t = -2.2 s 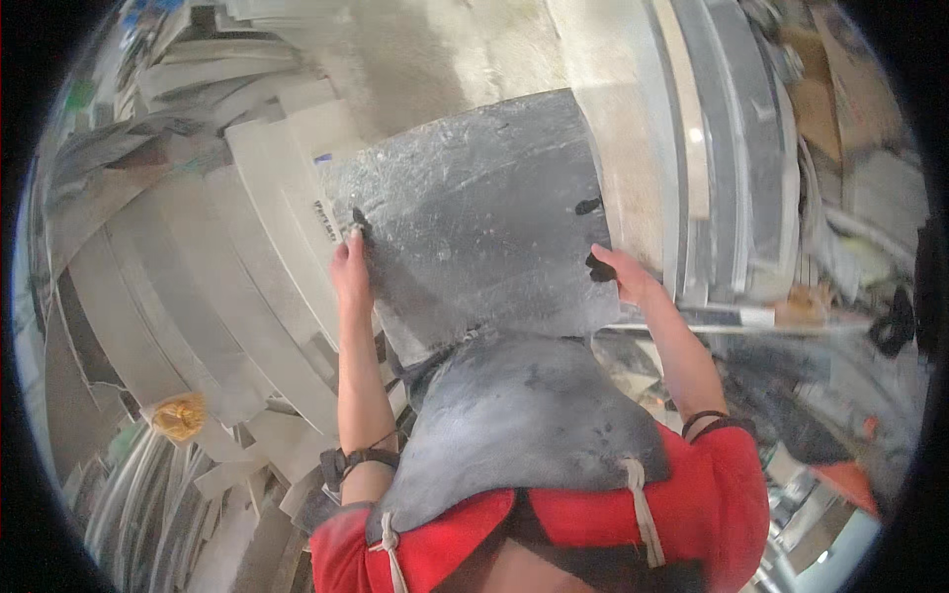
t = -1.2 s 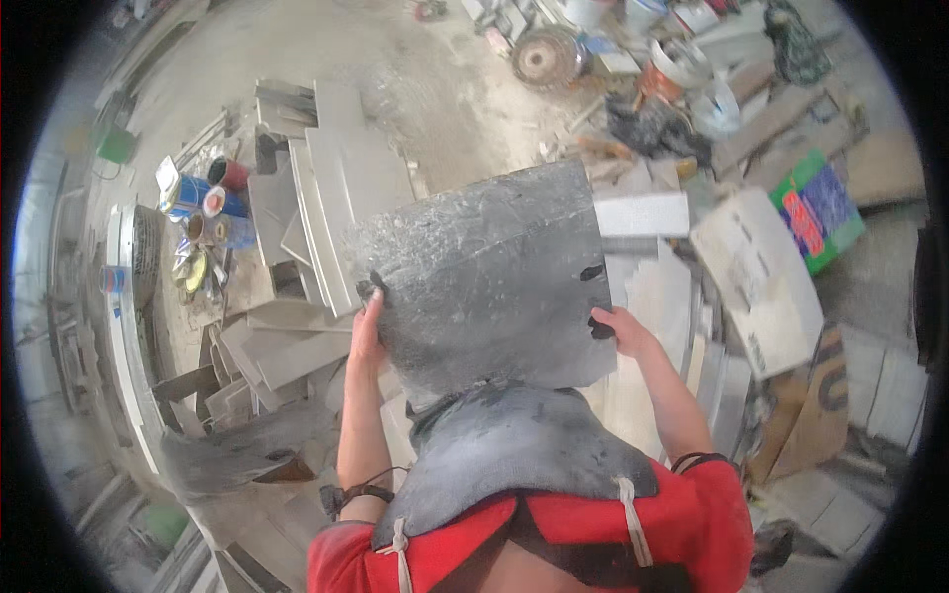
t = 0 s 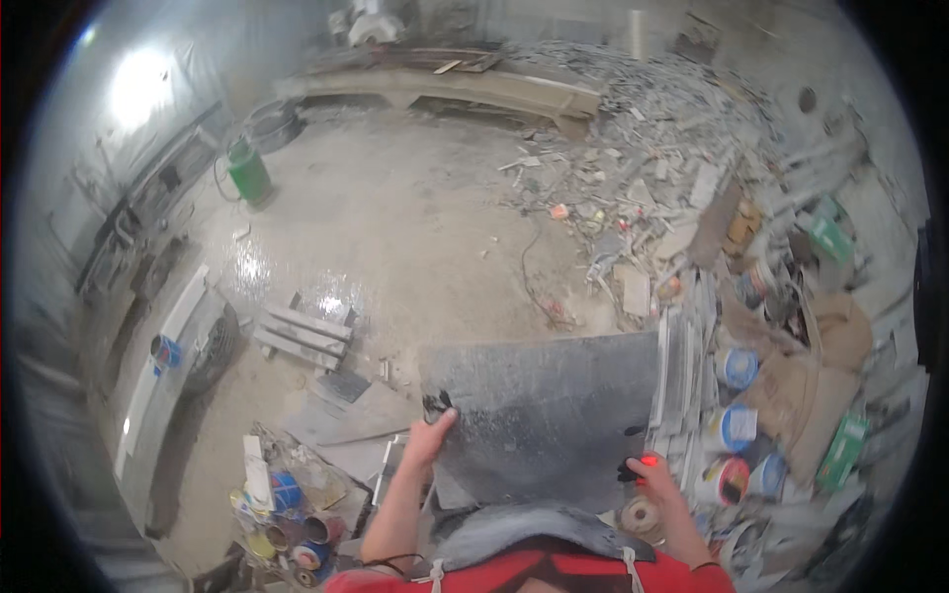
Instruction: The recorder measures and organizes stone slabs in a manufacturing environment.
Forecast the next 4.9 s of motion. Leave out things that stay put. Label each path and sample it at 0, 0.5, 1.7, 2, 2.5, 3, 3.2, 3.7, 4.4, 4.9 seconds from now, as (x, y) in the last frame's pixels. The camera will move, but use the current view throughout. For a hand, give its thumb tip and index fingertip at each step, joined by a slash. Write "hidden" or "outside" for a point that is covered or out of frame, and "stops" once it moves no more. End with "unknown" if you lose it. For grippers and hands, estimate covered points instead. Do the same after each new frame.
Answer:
grey square stone slab: (537, 423) (474, 220) (405, 90) (388, 77) (375, 72) (374, 70) (374, 73) (375, 65) stops
red tape measure: (649, 461) (572, 260) (454, 97) (431, 78) (411, 71) (404, 71) (404, 73) (366, 64) (406, 62) (408, 66)
left hand: (453, 414)/(448, 412) (409, 207)/(410, 220) (371, 88)/(369, 97) (358, 78)/(355, 85) (350, 73)/(346, 81) (351, 69)/(348, 78) (352, 74)/(349, 82) (363, 66)/(365, 68) (348, 79)/(347, 83) (348, 82)/(346, 86)
right hand: (628, 463)/(632, 456) (553, 257)/(559, 262) (445, 97)/(449, 100) (424, 79)/(427, 81) (405, 72)/(407, 73) (401, 72)/(403, 71) (400, 74)/(402, 74) (365, 62)/(366, 61) (410, 64)/(409, 64) (412, 69)/(412, 68)

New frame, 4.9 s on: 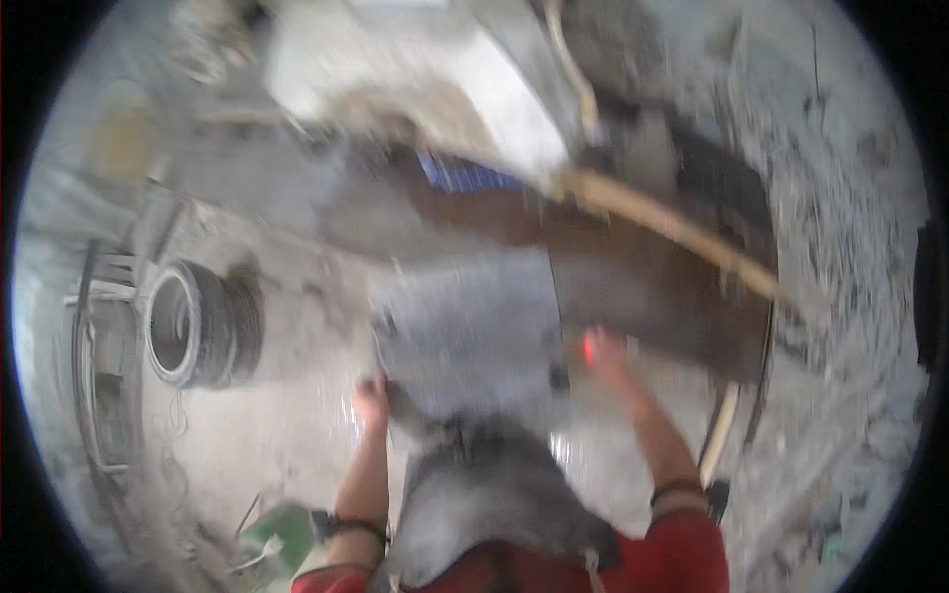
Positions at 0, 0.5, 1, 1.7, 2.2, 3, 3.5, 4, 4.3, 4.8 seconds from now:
red tape measure: (590, 348) (503, 398) (494, 379) (493, 382) (477, 400) (438, 420) (442, 431) (485, 437) (487, 451) (493, 451)
left hand: (381, 370)/(378, 377) (396, 359)/(397, 364) (366, 387)/(371, 397) (370, 395)/(372, 400) (351, 401)/(351, 403) (413, 384)/(415, 385) (400, 372)/(398, 378) (363, 366)/(369, 366) (334, 387)/(342, 384) (359, 383)/(364, 382)
right hand: (597, 350)/(593, 331) (503, 405)/(501, 389) (480, 380)/(487, 373) (489, 386)/(496, 384) (465, 409)/(468, 401) (433, 424)/(439, 416) (436, 436)/(443, 420) (477, 437)/(484, 431) (480, 450)/(488, 444) (486, 450)/(494, 443)

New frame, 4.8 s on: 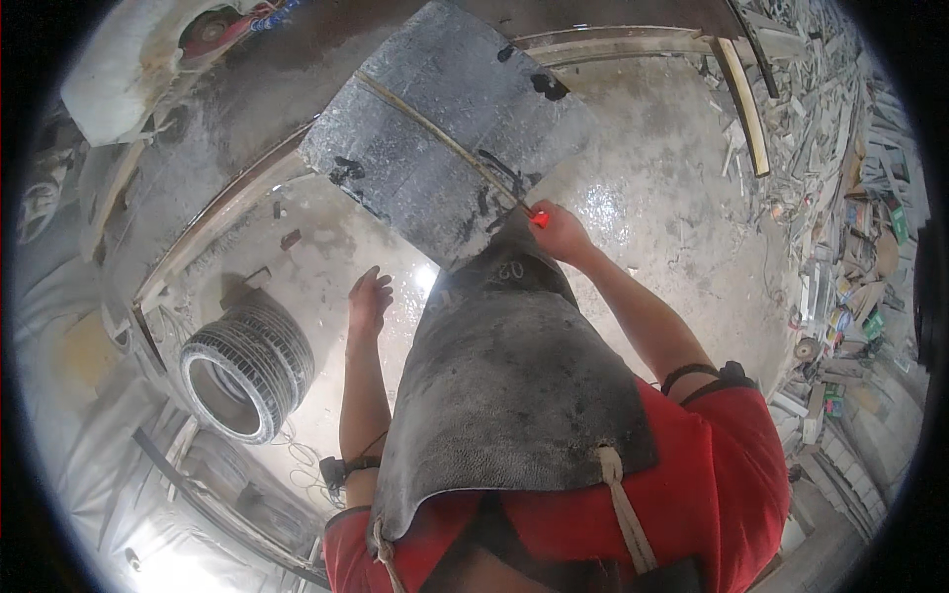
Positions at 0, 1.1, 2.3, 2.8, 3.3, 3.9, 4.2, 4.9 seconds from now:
red tape measure: (540, 218) (542, 201) (540, 204) (541, 204) (543, 196) (546, 204) (543, 200) (542, 216)
left hand: (371, 273)/(377, 268) (391, 296)/(393, 302) (395, 314)/(401, 317) (400, 278)/(408, 280) (411, 286)/(414, 288) (401, 275)/(405, 279) (398, 286)/(401, 287) (394, 302)/(396, 300)

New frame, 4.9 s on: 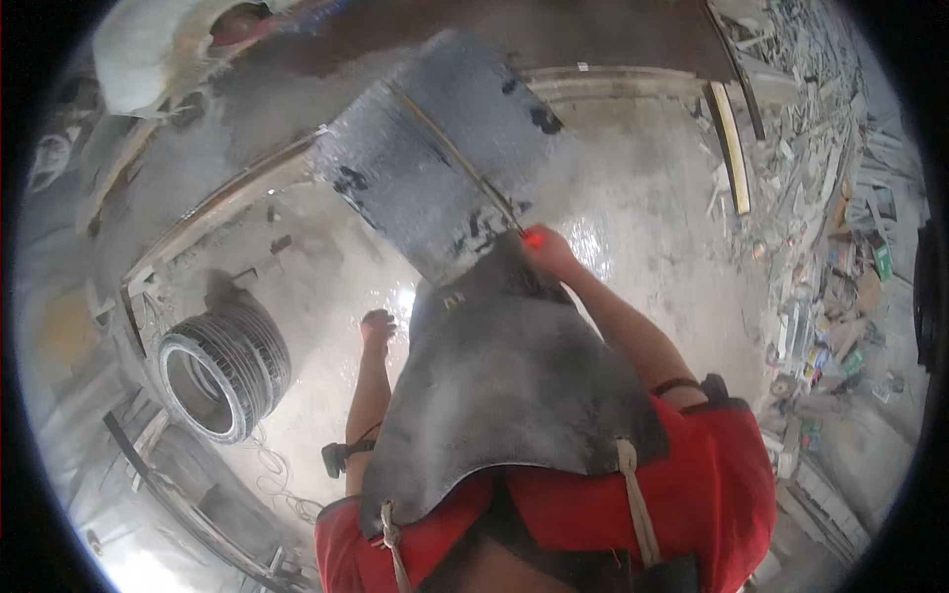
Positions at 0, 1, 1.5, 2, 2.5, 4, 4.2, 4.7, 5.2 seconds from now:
grey square stone slab: (442, 151) (442, 151) (442, 151) (447, 154) (443, 161) (453, 149) (458, 155) (468, 150) (460, 150)
red tape measure: (534, 240) (537, 76) (524, 74) (531, 79) (570, 143) (558, 153) (562, 125) (573, 197) (563, 210)
left hand: (383, 310)/(385, 309) (422, 319)/(424, 319) (431, 316)/(433, 314) (406, 281)/(407, 276) (418, 270)/(399, 259) (399, 247)/(378, 262) (445, 255)/(437, 276) (444, 234)/(439, 246) (432, 227)/(424, 242)
right hand: (521, 241)/(526, 229) (547, 75)/(529, 71) (530, 70)/(516, 69) (531, 80)/(517, 71) (557, 152)/(554, 148) (544, 145)/(545, 138) (547, 123)/(549, 115) (556, 201)/(561, 192) (551, 202)/(553, 196)

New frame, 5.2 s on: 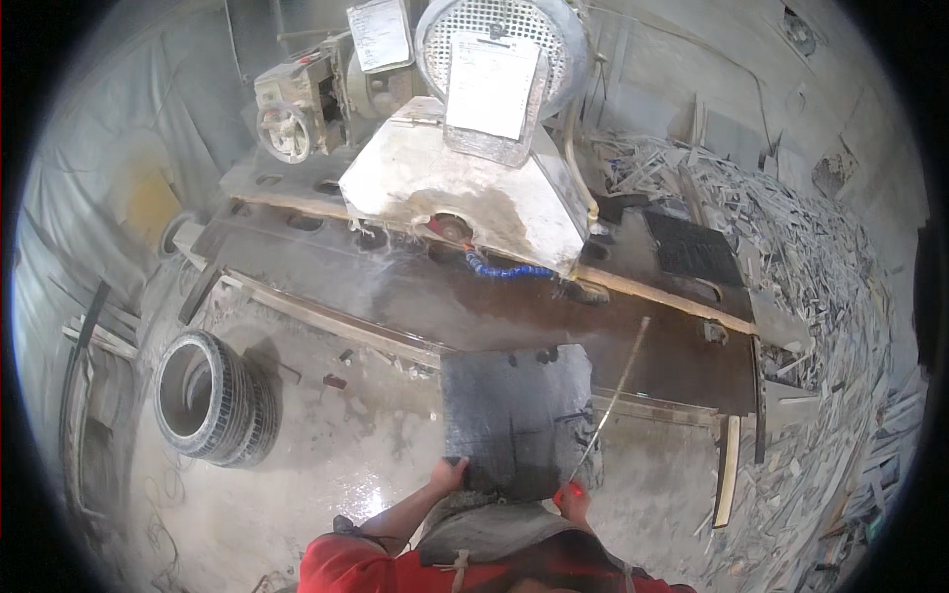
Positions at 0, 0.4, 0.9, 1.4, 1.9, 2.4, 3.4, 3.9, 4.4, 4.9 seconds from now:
grey square stone slab: (519, 418) (538, 425) (593, 403) (605, 409) (646, 382) (675, 350) (683, 359) (683, 359) (684, 359) (660, 367)
red tape measure: (568, 494) (600, 493) (631, 495) (646, 495) (692, 453) (732, 395) (729, 310) (716, 259) (732, 318) (718, 409)
left hand: (466, 458)/(451, 465) (506, 478)/(487, 484) (584, 466)/(581, 473) (541, 424)/(530, 419) (596, 396)/(587, 393) (650, 385)/(644, 384) (672, 297)/(667, 277) (665, 256)/(673, 235) (661, 312)/(661, 280) (650, 406)/(654, 364)
right hand: (562, 484)/(566, 481) (594, 486)/(597, 482) (623, 489)/(624, 484) (640, 486)/(639, 484) (686, 447)/(685, 446) (725, 393)/(725, 391) (726, 309)/(729, 301) (712, 258)/(717, 253) (729, 318)/(732, 311) (712, 415)/(720, 398)

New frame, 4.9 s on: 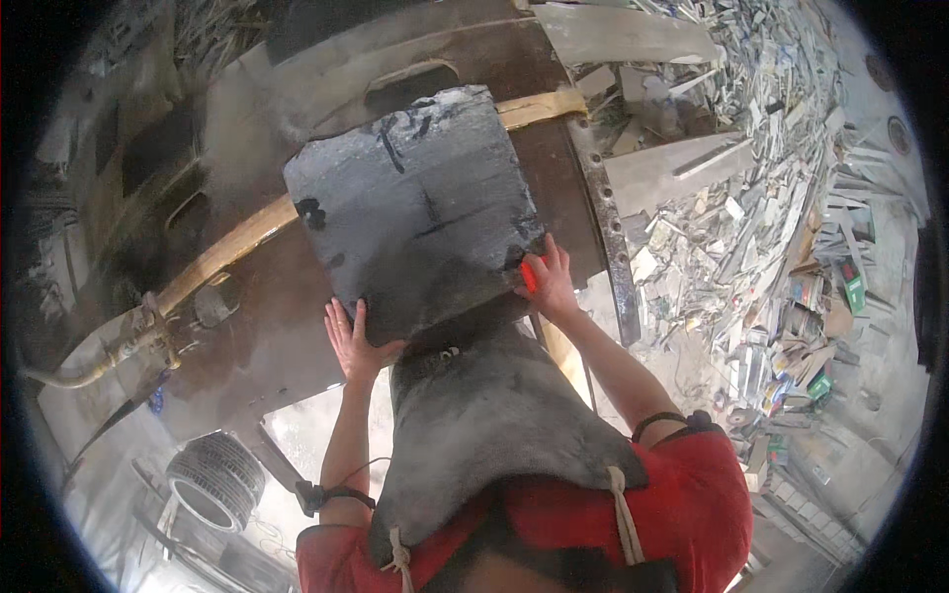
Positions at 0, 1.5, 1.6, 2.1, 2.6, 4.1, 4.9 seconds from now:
grey square stone slab: (418, 215) (443, 289) (443, 292) (435, 301) (445, 313) (415, 234) (426, 201)
red tape measure: (528, 276) (552, 339) (553, 343) (540, 293) (449, 196) (518, 251) (537, 239)
left hand: (397, 342)/(359, 298) (430, 400)/(393, 397) (422, 398)/(399, 397) (418, 392)/(406, 393) (419, 403)/(411, 401) (386, 331)/(356, 327) (406, 326)/(367, 299)
right hand: (520, 289)/(527, 255) (542, 346)/(553, 326) (544, 349)/(554, 329) (534, 296)/(536, 276) (449, 199)/(442, 179) (516, 260)/(521, 240) (531, 248)/(536, 229)

